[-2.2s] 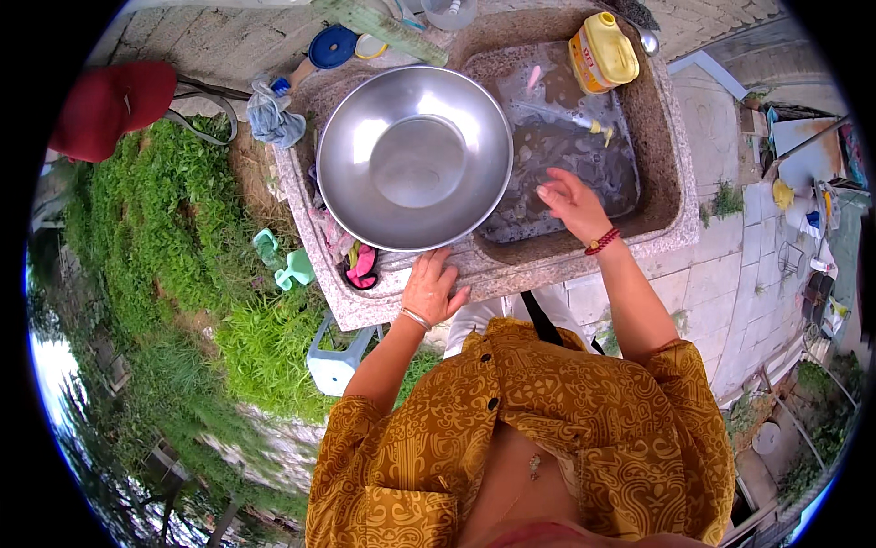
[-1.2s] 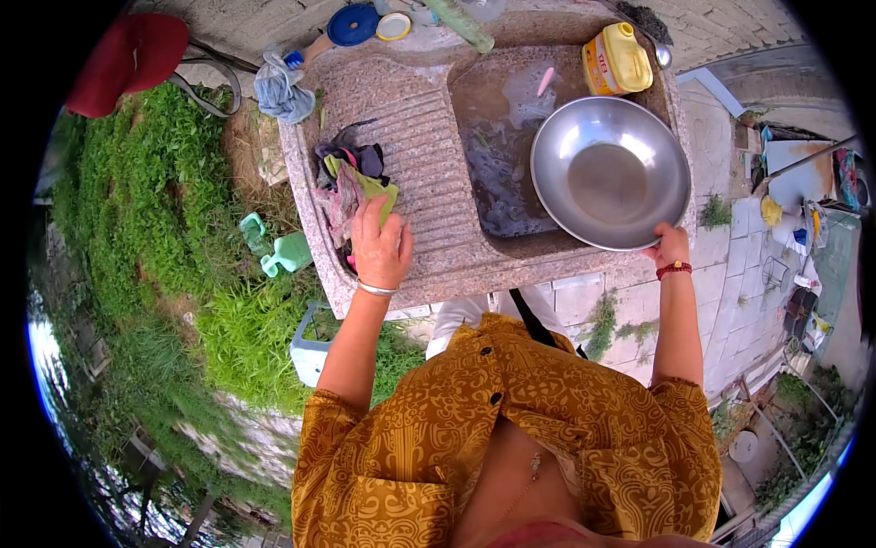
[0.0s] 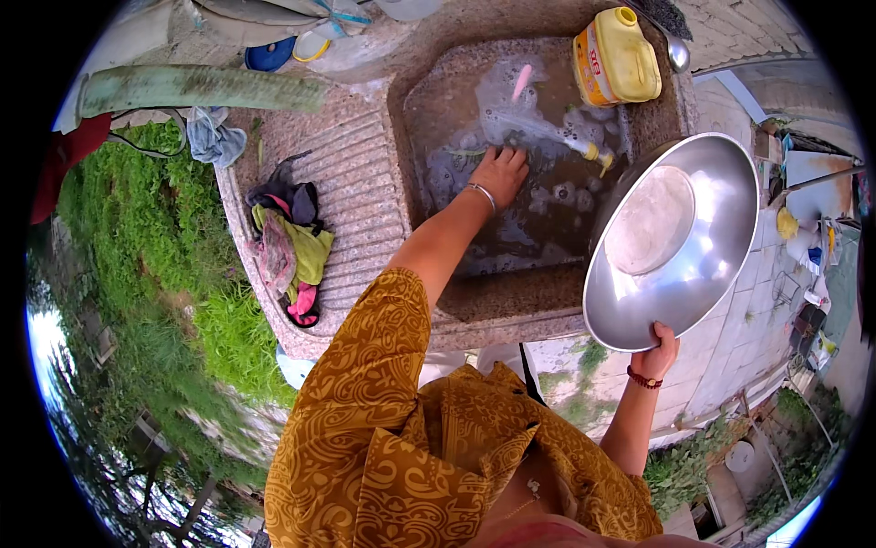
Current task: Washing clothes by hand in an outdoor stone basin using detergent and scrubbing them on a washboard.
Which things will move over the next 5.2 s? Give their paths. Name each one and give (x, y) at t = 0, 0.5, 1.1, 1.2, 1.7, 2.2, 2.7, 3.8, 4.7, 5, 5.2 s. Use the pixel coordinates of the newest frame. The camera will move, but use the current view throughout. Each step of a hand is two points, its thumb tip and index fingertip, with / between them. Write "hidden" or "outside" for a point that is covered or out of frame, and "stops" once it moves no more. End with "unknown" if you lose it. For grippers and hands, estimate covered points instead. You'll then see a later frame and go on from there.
stainless steel bowl: (671, 241) (671, 239) (667, 233) (668, 232) (667, 239) (658, 257) (640, 271) (712, 366) (708, 434) (685, 423) (685, 423)
left hand: (512, 177)/(518, 165) (524, 165)/(523, 163) (527, 167)/(528, 164) (522, 170)/(526, 165) (488, 167)/(490, 160) (472, 236)/(480, 227) (328, 342)/(322, 345) (326, 354)/(297, 346) (312, 339)/(283, 330) (309, 314)/(274, 305) (316, 249)/(273, 236)
right hand: (659, 322)/(660, 308) (660, 324)/(662, 309) (661, 320)/(662, 309) (662, 320)/(662, 308) (662, 314)/(662, 305) (663, 303)/(663, 296) (666, 288)/(668, 279) (693, 313)/(693, 301) (701, 320)/(685, 306) (687, 366)/(665, 353) (613, 333)/(596, 337)

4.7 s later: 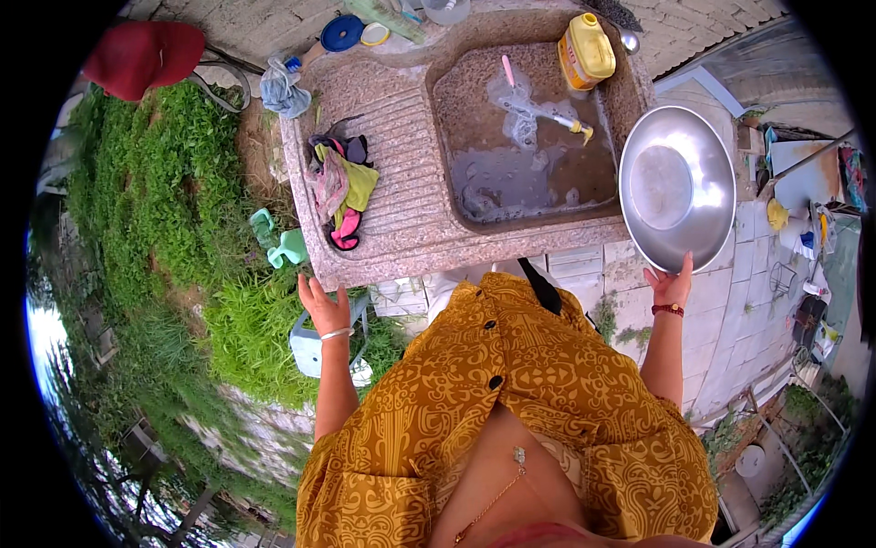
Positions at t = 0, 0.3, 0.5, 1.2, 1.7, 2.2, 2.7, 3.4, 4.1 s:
stainless steel bowl: (677, 189) (666, 167) stops
bundle of green, pink and dark clothes: (341, 186) (341, 186) (338, 168) (352, 153) (369, 155) stops
thin pale pink cloth: (327, 184) (327, 184) (328, 178) (378, 166) (394, 162) stops
greenish tap hose: (393, 18) (393, 18) (393, 18) (393, 18) (395, 9) outside (393, 17) (388, 7) (390, 8)
left hand: (340, 285)/(314, 273) (346, 248)/(316, 235) (358, 192)/(322, 179) (383, 181)/(357, 159) (395, 178)/(371, 157) (391, 182)/(369, 160) (401, 180)/(379, 161) (402, 174)/(379, 155) (406, 172)/(383, 152)
right hand: (687, 246)/(673, 245) (685, 298)/(663, 293) (611, 259)/(598, 269) (392, 143)/(396, 128) (387, 2)/outside outside (365, 14)/outside outside outside

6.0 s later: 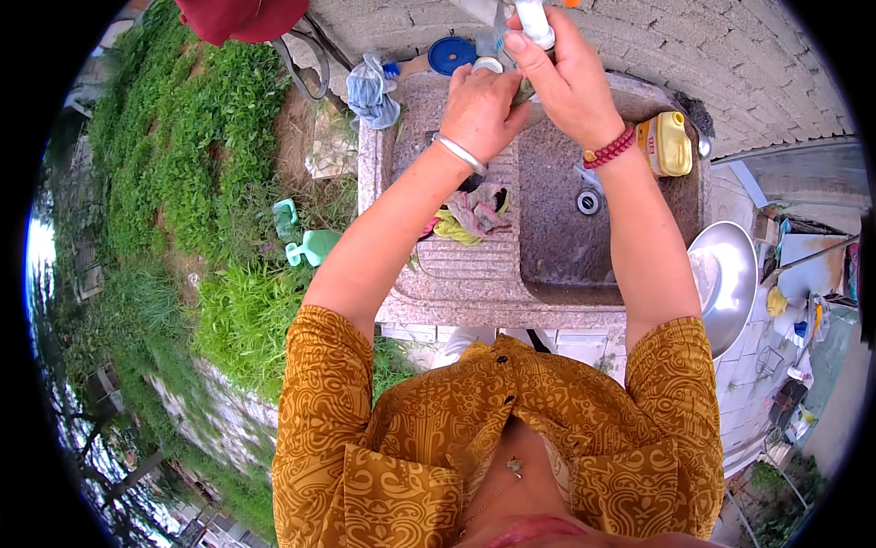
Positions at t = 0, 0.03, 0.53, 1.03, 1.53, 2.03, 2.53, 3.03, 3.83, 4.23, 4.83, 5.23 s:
bundle of green, pink and dark clothes: (468, 208) (468, 208) (468, 208) (468, 208) (457, 194) (476, 223) (470, 215) (484, 204) (571, 188) (554, 209) (462, 204) (472, 253)
thin pale pink cloth: (478, 210) (478, 210) (478, 210) (478, 210) (478, 210) (478, 210) (478, 210) (478, 210) (502, 276) (470, 220) hidden hidden
greenish tap hose: (526, 85) (525, 87) (527, 85) (529, 84) (547, 80) stops
left hand: (526, 103)/(520, 78) (522, 102)/(519, 79) (514, 100)/(530, 87) (529, 117)/(524, 86) (457, 169)/(438, 135) (472, 183)/(474, 179) (440, 223)/(441, 198) (456, 199)/(454, 181) (496, 275)/(497, 259) (452, 220)/(459, 211) (417, 181)/(404, 175) (485, 247)/(479, 232)
right hand: (515, 37)/outside (512, 37)/outside (505, 33)/outside (530, 58)/(536, 25) (579, 109)/(556, 82) (485, 192)/(495, 177) (499, 236)/(502, 215) (521, 194)/(513, 177) (603, 188)/(601, 159) (586, 200)/(580, 171) (516, 187)/(510, 156) (489, 233)/(493, 228)

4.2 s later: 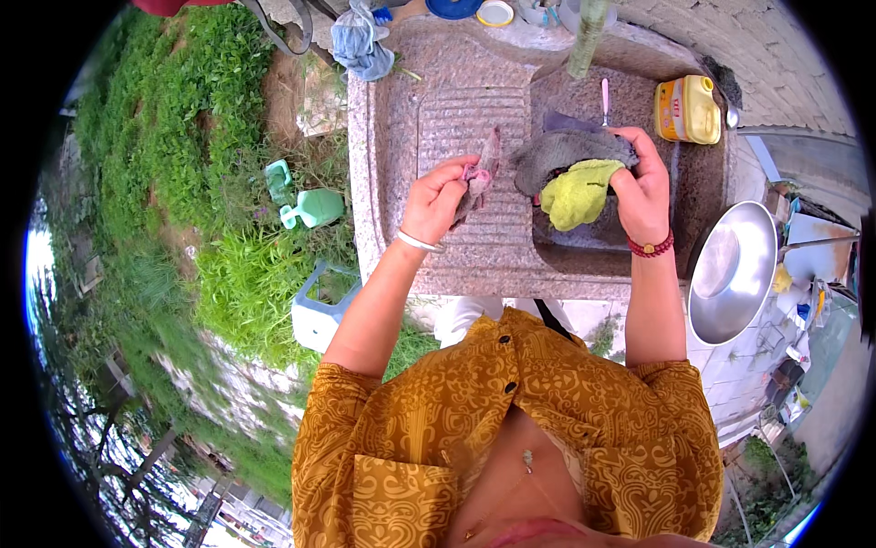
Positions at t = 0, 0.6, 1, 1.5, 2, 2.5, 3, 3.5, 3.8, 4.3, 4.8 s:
bundle of green, pink and dark clothes: (575, 171) (467, 159) (478, 210) (480, 145) (482, 135) (474, 119) (473, 117) (479, 123) (489, 209) (479, 159) (477, 122)
left hand: (457, 178)/(465, 168) (417, 135)/(402, 128) (493, 206)/(487, 190) (483, 146)/(474, 135) (478, 118)/(472, 100) (470, 92)/(462, 85) (470, 76)/(462, 74) (468, 84)/(460, 76) (501, 209)/(493, 197) (497, 168)/(487, 153) (490, 103)/(472, 96)
right hand: (612, 165)/(607, 131) (528, 141)/(521, 107) (498, 191)/(503, 186) (490, 136)/(494, 133) (483, 105)/(487, 105) (479, 83)/(483, 82) (482, 76)/(487, 78) (485, 80)/(488, 81) (498, 196)/(502, 194) (498, 152)/(501, 149) (493, 94)/(496, 95)

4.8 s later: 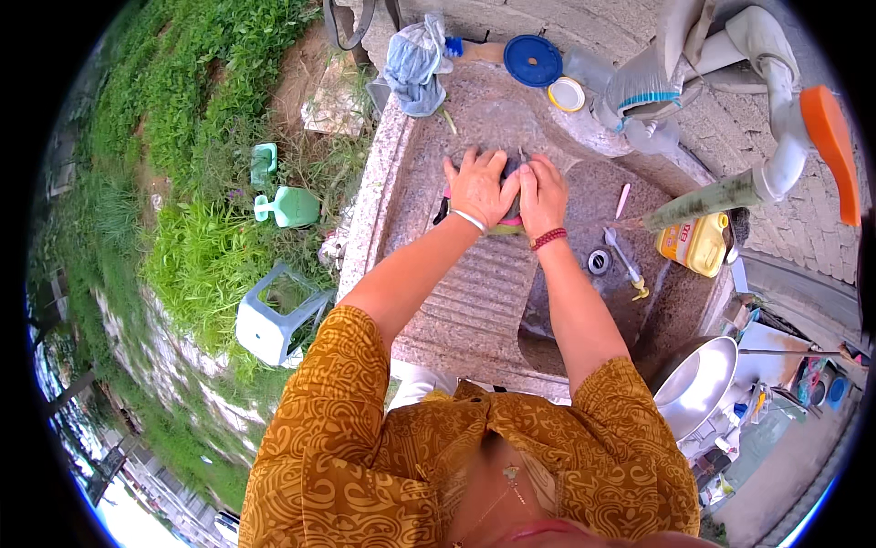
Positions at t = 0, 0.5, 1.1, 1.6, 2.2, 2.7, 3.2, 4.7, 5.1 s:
bundle of green, pink and dark clothes: (502, 200) (507, 176) (508, 192) (520, 170) (517, 184) (521, 185) (511, 222) (522, 232) (544, 184)
left hand: (518, 179)/(501, 164) (509, 141)/(506, 132) (513, 157)/(506, 146) (520, 137)/(515, 136) (523, 136)/(514, 134) (522, 149)/(513, 148) (522, 200)/(518, 188) (532, 220)/(524, 202) (551, 176)/(542, 156)
right hand: (525, 172)/(527, 171) (524, 140)/(524, 143) (520, 150)/(521, 149) (536, 131)/(534, 131) (538, 133)/(535, 139) (542, 136)/(538, 148) (540, 180)/(537, 185) (544, 213)/(546, 215) (572, 162)/(572, 167)

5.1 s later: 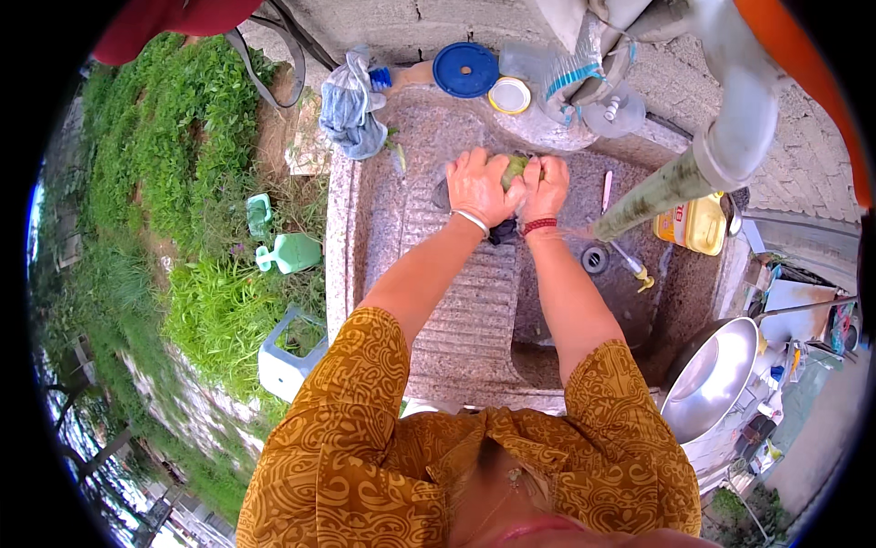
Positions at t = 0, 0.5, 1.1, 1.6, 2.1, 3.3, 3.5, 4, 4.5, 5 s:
bundle of green, pink and dark clothes: (505, 195) (488, 229) (471, 213) (463, 255) (461, 299) (474, 273) (479, 267) (472, 265) (498, 276) (476, 240)
left hand: (510, 186)/(497, 168) (489, 214)/(485, 205) (472, 202)/(467, 203) (463, 232)/(453, 238) (470, 278)/(462, 270) (472, 273)/(469, 265) (475, 255)/(470, 260) (476, 232)/(465, 230) (457, 255)/(458, 241) (395, 220)/(395, 193)
right hand: (529, 166)/(531, 170) (509, 202)/(510, 203) (484, 197)/(489, 199) (474, 227)/(478, 230) (473, 270)/(477, 271) (481, 278)/(485, 275) (485, 260)/(488, 259) (486, 223)/(494, 228) (542, 259)/(534, 251) (586, 211)/(598, 207)

